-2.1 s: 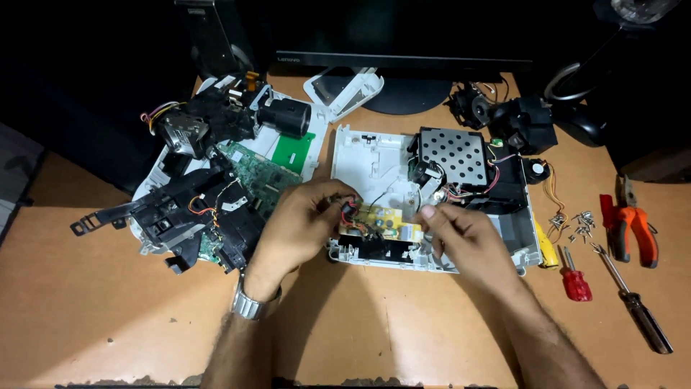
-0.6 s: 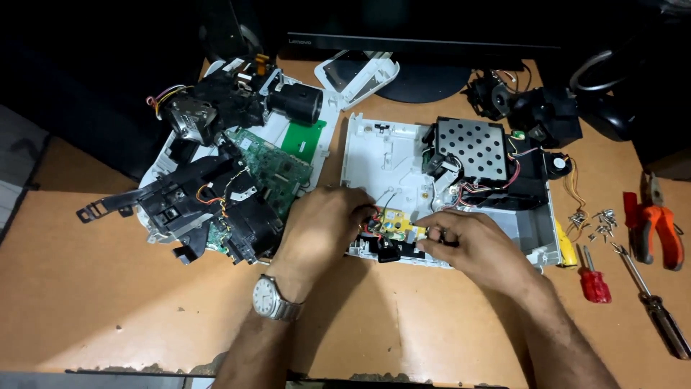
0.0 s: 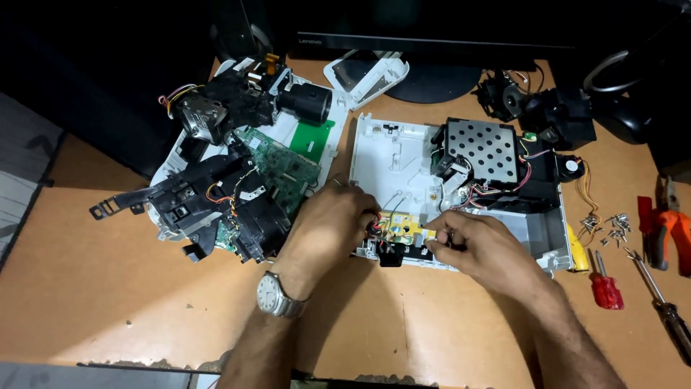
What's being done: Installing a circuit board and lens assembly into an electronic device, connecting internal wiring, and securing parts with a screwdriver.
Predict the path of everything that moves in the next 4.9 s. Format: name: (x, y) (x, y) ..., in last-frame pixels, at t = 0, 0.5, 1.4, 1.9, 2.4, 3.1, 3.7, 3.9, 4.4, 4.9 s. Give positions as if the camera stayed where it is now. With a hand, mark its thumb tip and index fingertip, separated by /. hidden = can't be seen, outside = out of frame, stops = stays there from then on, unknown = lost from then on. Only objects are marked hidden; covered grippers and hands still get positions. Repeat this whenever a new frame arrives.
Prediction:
left hand: (370, 217)/(374, 219) (373, 215)/(369, 218) (366, 216)/(363, 217) (366, 218)/(367, 215) (354, 217)/(363, 218) (361, 214)/(364, 216) (363, 211)/(370, 212) (362, 209)/(373, 215) (363, 204)/(374, 208) (361, 214)/(374, 214)
right hand: (435, 248)/(433, 236) (435, 246)/(425, 236) (436, 251)/(423, 239) (436, 252)/(427, 247) (436, 250)/(432, 251) (432, 246)/(431, 243) (434, 252)/(439, 244) stops

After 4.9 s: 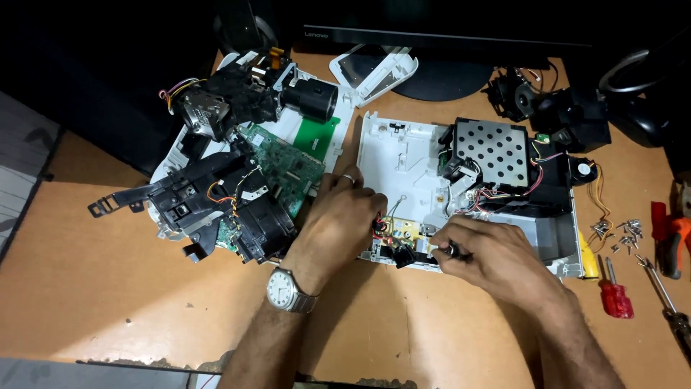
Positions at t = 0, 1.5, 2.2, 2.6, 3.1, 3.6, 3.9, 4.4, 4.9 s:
small yellow circuit board with wires: (402, 231) (400, 231) (394, 232) (390, 232) (411, 237) (409, 235) (412, 235) (434, 241) (379, 224)
left hand: (366, 215)/(380, 216) (358, 216)/(382, 214) (418, 274)/(445, 252) (369, 307)/(382, 300) (343, 221)/(373, 230) (401, 242)/(402, 227) (398, 245)/(401, 242) (415, 254)/(431, 248) (447, 258)/(439, 252)
right hand: (434, 260)/(445, 249) (434, 250)/(420, 236) (412, 273)/(417, 243) (408, 258)/(405, 235) (375, 309)/(376, 298) (459, 222)/(455, 214) (551, 208)/(522, 234) (545, 197)/(529, 235) (487, 215)/(484, 214)

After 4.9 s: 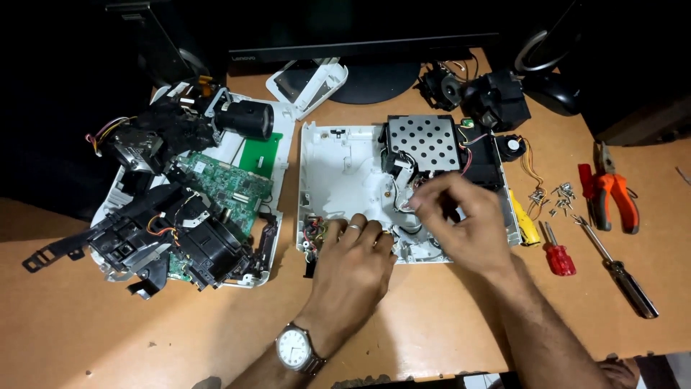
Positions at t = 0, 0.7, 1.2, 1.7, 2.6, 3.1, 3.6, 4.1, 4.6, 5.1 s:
small yellow circuit board with wires: (324, 229) (362, 232) (361, 234) (361, 233) (318, 232) (372, 233) (326, 226) (324, 227) (323, 227) (308, 231)
left hand: (392, 250)/(384, 245) (368, 245)/(367, 254) (369, 248)/(368, 255) (369, 244)/(368, 254) (352, 258)/(374, 236) (339, 268)/(370, 240) (367, 251)/(389, 226) (374, 248)/(385, 234) (379, 247)/(389, 227) (381, 243)/(383, 223)
right hand: (419, 203)/(417, 202) (396, 243)/(397, 238) (394, 242)/(395, 236) (392, 243)/(394, 236) (386, 243)/(389, 240) (404, 224)/(399, 219) (412, 227)/(405, 217) (422, 230)/(418, 229) (425, 225)/(419, 225) (426, 230)/(443, 236)

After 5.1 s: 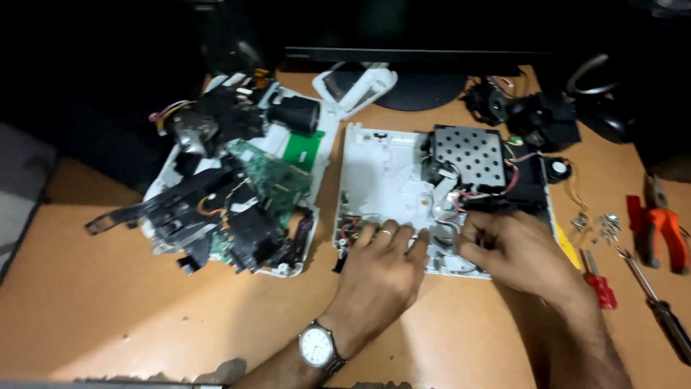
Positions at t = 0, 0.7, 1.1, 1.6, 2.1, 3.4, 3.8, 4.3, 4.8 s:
small yellow circuit board with wires: (356, 229) (403, 248) stops
black plastic blower fan assembly: (212, 215) (221, 213) (217, 207) (204, 223) (316, 231) (517, 155) (511, 157) (503, 160) (500, 163)
left hand: (422, 250)/(426, 231) (289, 233)/(218, 211) (291, 233)/(211, 206) (269, 261)/(185, 231) (298, 304)/(263, 248) (403, 237)/(428, 215) (403, 236)/(431, 216) (405, 234)/(431, 215) (415, 229)/(431, 215)
right hand: (464, 243)/(481, 251) (451, 218)/(467, 238) (462, 209)/(477, 230) (474, 202)/(486, 224) (488, 202)/(498, 199) (554, 164)/(575, 151) (545, 163)/(567, 151) (538, 165)/(560, 148) (539, 165)/(557, 147)

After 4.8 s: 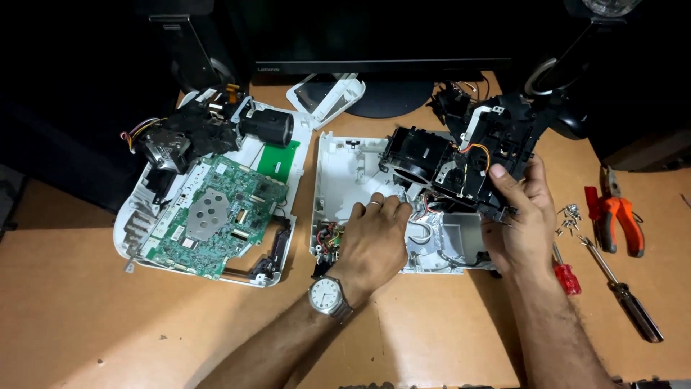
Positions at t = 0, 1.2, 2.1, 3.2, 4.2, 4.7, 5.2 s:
black plastic blower fan assembly: (462, 162) (418, 181) (342, 180) (366, 189) (369, 199) (375, 201) (376, 201)
left hand: (389, 230)/(405, 216) (390, 145)/(361, 140) (347, 141)/(317, 123) (367, 146)/(328, 133) (370, 157)/(329, 143) (364, 164)/(325, 146) (364, 165)/(330, 144)
right hand: (494, 162)/(510, 145) (426, 212)/(438, 171) (450, 206)/(434, 180) (439, 199)/(434, 178) stops

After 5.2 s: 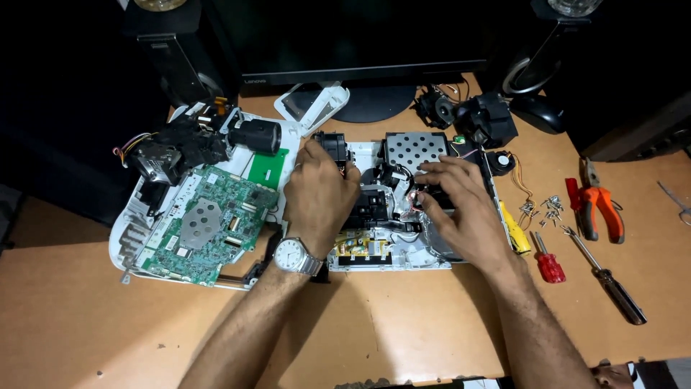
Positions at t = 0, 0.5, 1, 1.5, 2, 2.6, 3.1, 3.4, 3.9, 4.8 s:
black plastic blower fan assembly: (362, 202) (362, 203) (349, 198) stops
left hand: (348, 168)/(315, 149) (350, 170)/(315, 152) (321, 169)/(313, 157) (322, 185)/(316, 164) (313, 183)/(311, 169) (316, 179)/(320, 169) (312, 177)/(318, 168) (312, 181)/(311, 159) (305, 177)/(303, 170) (304, 178)/(302, 169)
right hand: (420, 197)/(413, 181) (425, 196)/(418, 183) (436, 234)/(435, 233) (410, 236)/(407, 226) (409, 234)/(411, 220) (410, 232)/(409, 225) (407, 236)/(415, 227) (406, 238)/(411, 222) (405, 237)/(412, 227) (402, 235)/(405, 225)

